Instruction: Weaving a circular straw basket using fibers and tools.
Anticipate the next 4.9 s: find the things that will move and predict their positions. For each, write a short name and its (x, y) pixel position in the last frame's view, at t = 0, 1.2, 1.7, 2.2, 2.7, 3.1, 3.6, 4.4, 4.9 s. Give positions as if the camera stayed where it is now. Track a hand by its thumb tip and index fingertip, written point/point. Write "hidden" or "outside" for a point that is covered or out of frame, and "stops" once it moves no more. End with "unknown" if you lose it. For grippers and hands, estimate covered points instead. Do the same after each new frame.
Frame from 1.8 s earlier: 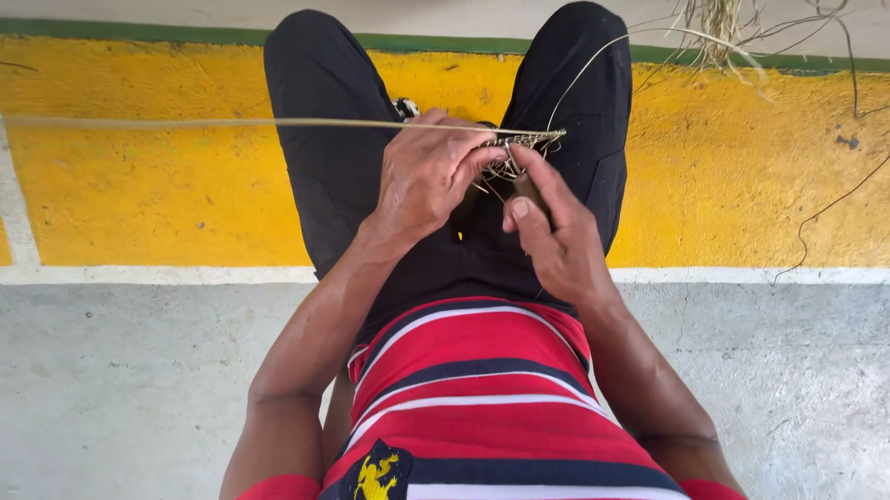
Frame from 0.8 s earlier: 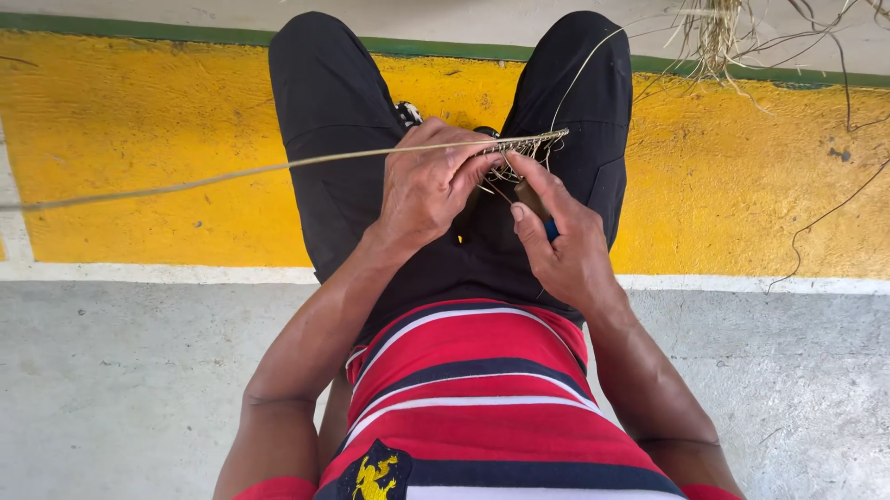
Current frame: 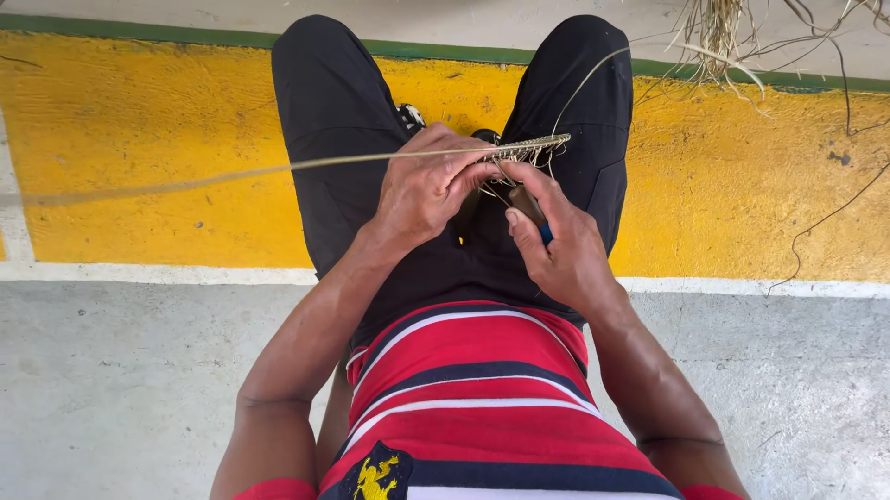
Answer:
round woven straw basket base: (509, 151) (513, 150) (516, 151) (516, 149) (514, 145) (517, 155) (516, 155) (483, 168) (492, 224)
awl with blue and brown handle: (528, 208) (526, 192) (530, 207) (531, 210) (528, 195) (532, 203) (531, 208) (527, 274) (527, 274)
left hand: (494, 174)/(494, 145) (498, 175)/(499, 151) (498, 172)/(498, 145) (488, 172)/(487, 146) (501, 165)/(493, 141) (503, 181)/(505, 151) (502, 185)/(506, 151) (445, 148)/(441, 134) (492, 270)/(491, 244)
right hand: (510, 214)/(512, 164) (518, 206)/(511, 165) (512, 211)/(512, 161) (509, 216)/(506, 165) (520, 209)/(517, 161) (517, 213)/(517, 165) (512, 216)/(510, 170) (554, 246)/(554, 231) (521, 235)/(527, 219)

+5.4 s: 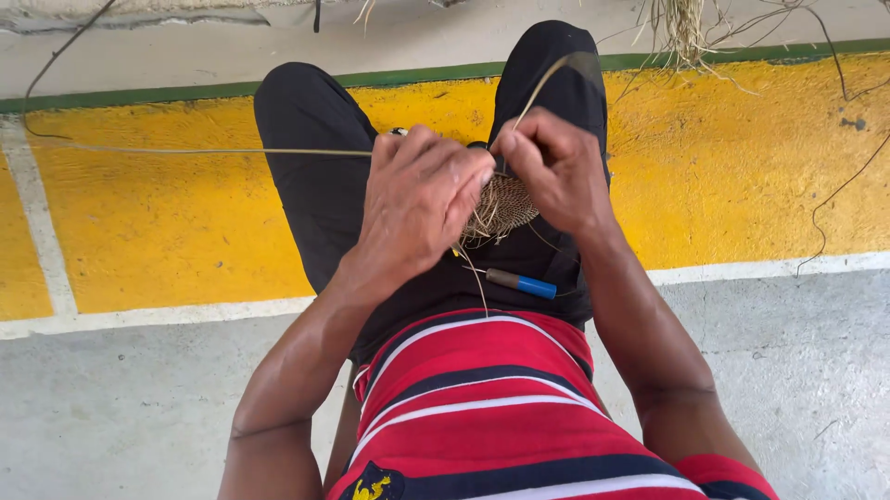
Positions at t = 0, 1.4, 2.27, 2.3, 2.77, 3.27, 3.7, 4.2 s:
round woven straw basket base: (494, 203) (477, 199) (470, 204) (470, 204) (484, 227) (489, 215) (494, 216) (477, 204)
thin straw weaving strand: (540, 86) (553, 102) (554, 111) (554, 109) (570, 199) (502, 109) (501, 127) hidden
left hand: (486, 178)/(488, 158) (469, 152)/(508, 133) (469, 155)/(507, 133) (469, 157)/(507, 134) (465, 216)/(474, 202) (487, 187)/(485, 176) (489, 182)/(488, 173) (472, 158)/(484, 150)
right hand: (510, 136)/(507, 148) (549, 175)/(560, 168) (495, 175)/(509, 171) (495, 175)/(511, 172) (530, 211)/(520, 196) (512, 88)/(511, 89) (504, 51)/(519, 73) unknown

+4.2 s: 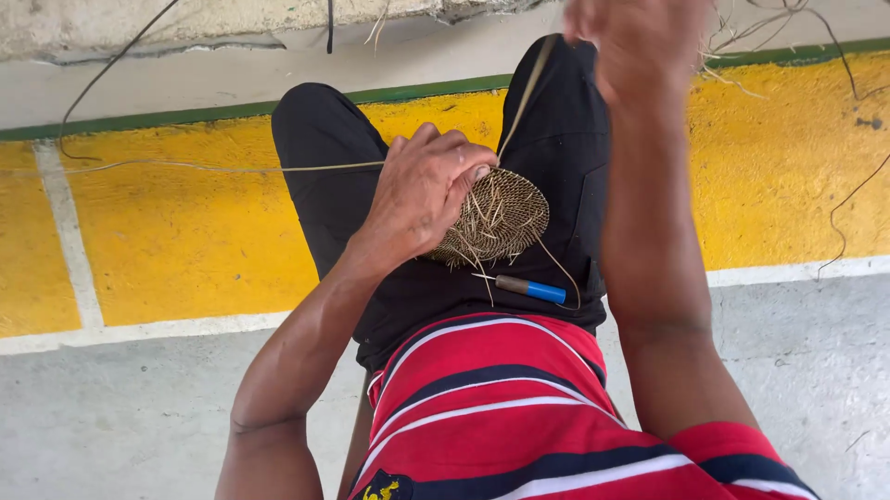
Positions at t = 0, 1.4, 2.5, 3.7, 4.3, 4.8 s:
thin straw weaving strand: hidden (555, 109) (501, 151) (525, 110) (543, 114) (542, 110)

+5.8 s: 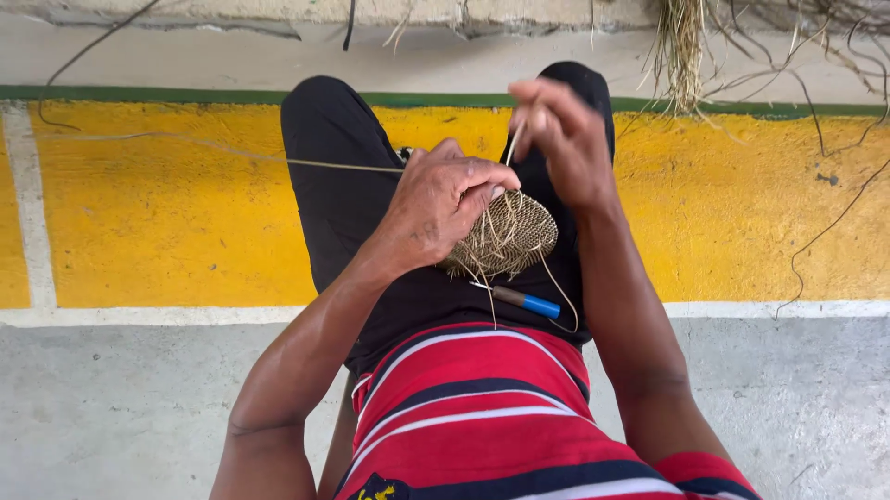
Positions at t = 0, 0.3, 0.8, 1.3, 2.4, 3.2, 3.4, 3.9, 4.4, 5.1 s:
thin straw weaving strand: (516, 139) (515, 147) (536, 138) (545, 132) (507, 191) (522, 132) (513, 140) (522, 130) (523, 131) (503, 199)
left hand: (502, 191)/(515, 185) (506, 195)/(520, 188) (491, 175)/(507, 164) (485, 182)/(506, 171) (486, 194)/(511, 183) (495, 195)/(514, 189) (489, 187)/(500, 178) (490, 182)/(502, 173) (487, 178)/(498, 165) (489, 191)/(503, 180)
right hand: (533, 116)/(522, 102) (527, 93)/(522, 110) (588, 44)/(573, 66) (538, 192)/(551, 176) (506, 169)/(504, 165) (540, 48)/(547, 84) (539, 29)/(553, 74) (525, 191)/(532, 162) (512, 179)/(520, 168) (507, 175)/(501, 168)

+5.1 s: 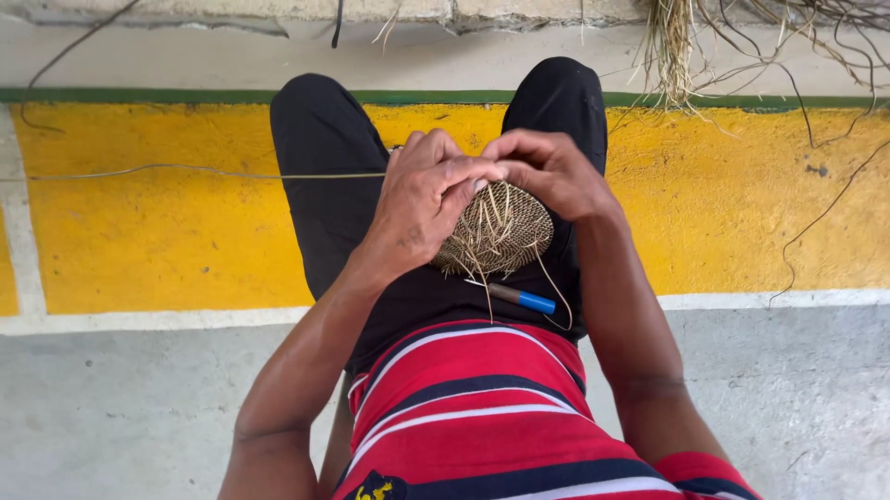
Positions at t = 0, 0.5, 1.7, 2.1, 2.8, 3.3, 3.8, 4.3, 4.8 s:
round woven straw basket base: (491, 228) (491, 229) (482, 221) (478, 223) (492, 233) (492, 229) (492, 233) (448, 218) (457, 233)
thin straw weaving strand: (498, 192) (492, 128) (518, 123) (512, 132) (488, 202) (504, 131) (485, 146) (509, 153) (509, 153)
left hand: (482, 183)/(497, 173) (485, 185)/(494, 178) (473, 169)/(490, 156) (471, 167)/(487, 156) (472, 195)/(496, 182) (477, 187)/(495, 177) (475, 193)/(496, 185) (458, 251)/(474, 231) (442, 263)/(431, 247)
right hand: (501, 167)/(495, 161) (508, 117)/(497, 121) (511, 169)/(517, 156) (500, 174)/(505, 162) (489, 183)/(485, 176) (500, 148)/(493, 160) (485, 66)/(511, 101) (503, 249)/(504, 227) (520, 257)/(521, 245)

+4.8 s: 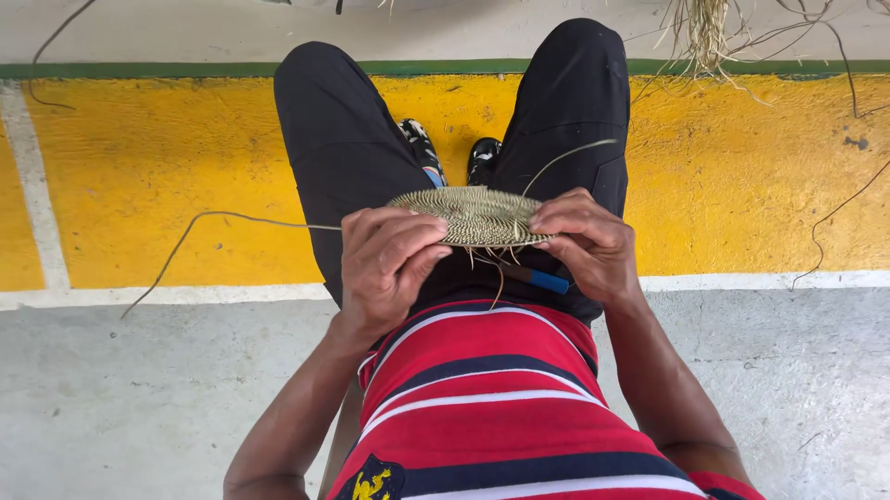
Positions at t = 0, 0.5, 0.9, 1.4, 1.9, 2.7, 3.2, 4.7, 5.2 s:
round woven straw basket base: (470, 218) (505, 223) (514, 208) (503, 203) (492, 208) (493, 208) (505, 216) (498, 211) (495, 213)
thin straw weaving strand: (563, 156) (563, 156) (590, 98) (575, 151) (550, 165) (542, 163) (521, 144) (550, 161) (544, 163)
left hand: (452, 250)/(442, 232) (499, 199)/(506, 183) (507, 171)/(504, 170) (490, 167)/(529, 147) (489, 165)/(527, 145) (488, 168)/(527, 147) (491, 177)/(532, 166) (493, 172)/(522, 151) (495, 174)/(522, 155)
right hand: (536, 244)/(537, 232) (557, 199)/(545, 191) (568, 136)/(562, 156) (567, 188)/(566, 161) (540, 204)/(545, 186) (524, 176)/(529, 166) (530, 123)/(527, 119) (533, 180)/(545, 171) (523, 177)/(537, 173)

